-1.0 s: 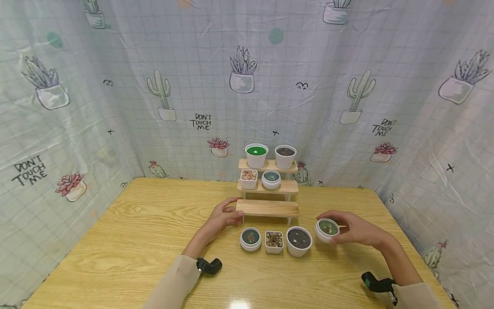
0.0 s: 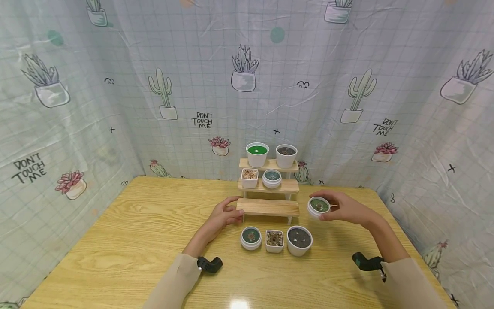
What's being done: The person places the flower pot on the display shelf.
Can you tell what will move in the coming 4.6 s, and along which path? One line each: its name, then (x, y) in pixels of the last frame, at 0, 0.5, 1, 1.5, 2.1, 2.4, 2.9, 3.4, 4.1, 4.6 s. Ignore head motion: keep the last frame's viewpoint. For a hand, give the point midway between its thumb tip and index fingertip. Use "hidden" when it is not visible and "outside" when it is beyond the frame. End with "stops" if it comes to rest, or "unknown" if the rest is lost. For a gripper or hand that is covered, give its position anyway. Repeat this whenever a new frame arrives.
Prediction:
small round white pot with green filling: (319, 208) (313, 196) (307, 184) (298, 180) (295, 179) stops
right hand: (313, 207) (308, 196) (304, 184) (296, 180) (294, 178) (294, 177) (294, 176) (293, 175) (295, 177) (307, 187)

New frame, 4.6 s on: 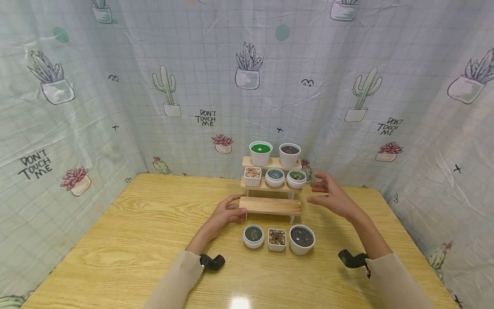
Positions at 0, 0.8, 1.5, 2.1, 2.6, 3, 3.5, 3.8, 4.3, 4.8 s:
right hand: (310, 186) (307, 214) (302, 226) (299, 233) (298, 238) (297, 240) (297, 242) (297, 241) (297, 240) (298, 236)

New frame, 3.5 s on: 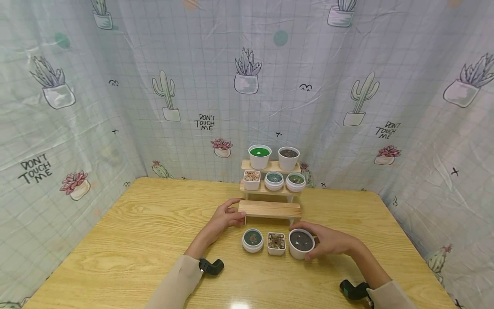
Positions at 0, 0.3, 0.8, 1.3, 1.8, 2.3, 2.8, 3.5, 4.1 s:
large round white pot with dark filling: (301, 244) (301, 243) (302, 242) (302, 238) (302, 233) (293, 222) (280, 211) (266, 203) (256, 203)
right hand: (296, 245) (296, 245) (296, 243) (297, 239) (296, 233) (287, 221) (274, 211) (262, 203) (253, 202)

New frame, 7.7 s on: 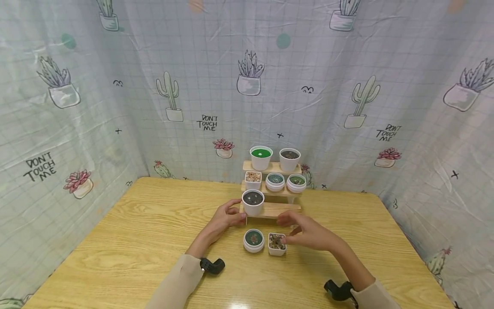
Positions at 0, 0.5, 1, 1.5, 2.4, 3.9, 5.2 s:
right hand: (278, 230) (279, 233) (278, 242) (278, 247) (274, 247) (272, 246) (275, 237)

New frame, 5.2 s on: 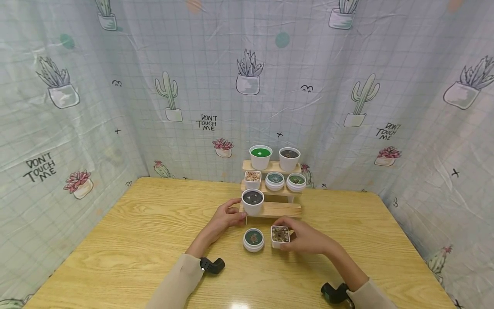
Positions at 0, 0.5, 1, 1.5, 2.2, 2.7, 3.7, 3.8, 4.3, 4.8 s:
square white pot with brown pebbles: (280, 236) (280, 230) (279, 220) (278, 211) (276, 205) (275, 204) stops
right hand: (275, 237) (276, 231) (274, 220) (274, 211) (271, 205) (272, 203) stops

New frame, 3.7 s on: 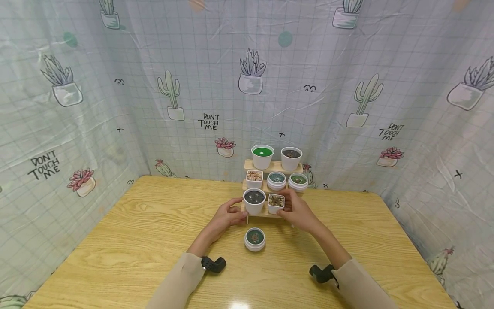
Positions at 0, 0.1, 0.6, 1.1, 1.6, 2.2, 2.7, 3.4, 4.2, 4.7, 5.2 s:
right hand: (277, 203) (278, 203) (278, 203) (277, 202) (279, 202) (285, 207) (277, 227) (258, 233) (248, 239) (249, 241) (256, 240)

